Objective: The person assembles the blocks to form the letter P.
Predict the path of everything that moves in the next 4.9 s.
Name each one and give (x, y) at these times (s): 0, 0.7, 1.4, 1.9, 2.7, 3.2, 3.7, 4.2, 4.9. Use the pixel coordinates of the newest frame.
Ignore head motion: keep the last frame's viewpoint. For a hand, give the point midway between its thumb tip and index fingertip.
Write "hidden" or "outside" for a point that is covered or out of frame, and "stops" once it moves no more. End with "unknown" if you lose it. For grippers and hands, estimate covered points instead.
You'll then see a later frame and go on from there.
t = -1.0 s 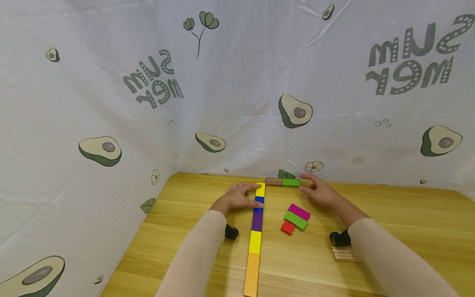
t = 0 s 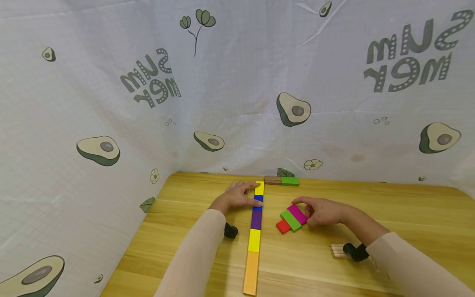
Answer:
magenta block: (298, 214) (300, 210) (306, 193) stops
green block: (291, 220) (291, 220) (291, 220) (291, 220) (291, 220) (291, 220) (289, 220) (292, 228) (301, 246)
right hand: (310, 218) (311, 215) (315, 195) (313, 195) (313, 193) (314, 193) (296, 218) (291, 233) (288, 229)

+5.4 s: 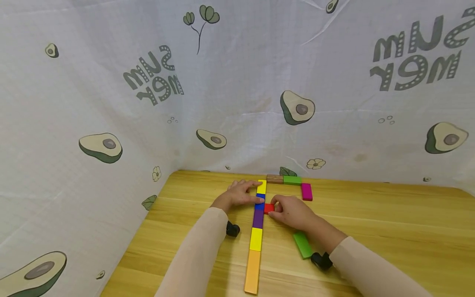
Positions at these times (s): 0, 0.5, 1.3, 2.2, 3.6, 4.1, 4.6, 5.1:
green block: (303, 245) (303, 245) (303, 245) (303, 245) (296, 228) (289, 209) (285, 210) (284, 210)
right hand: (279, 213) (279, 213) (280, 212) (306, 241) (312, 233) (304, 213) (300, 214) (299, 215)

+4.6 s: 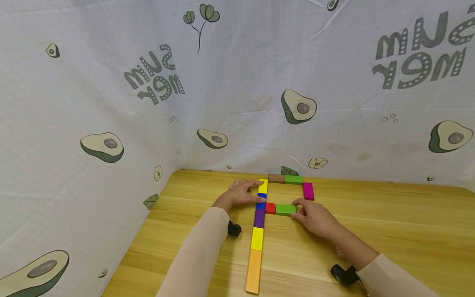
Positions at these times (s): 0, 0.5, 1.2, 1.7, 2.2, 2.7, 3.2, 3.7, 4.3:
light striped wooden block: hidden hidden hidden (347, 253) (344, 251) (343, 249) (342, 249) (337, 242) (318, 216)
right hand: (301, 213) (301, 214) (302, 213) (321, 221) (363, 251) (353, 247) (353, 257) (349, 249) (331, 221)

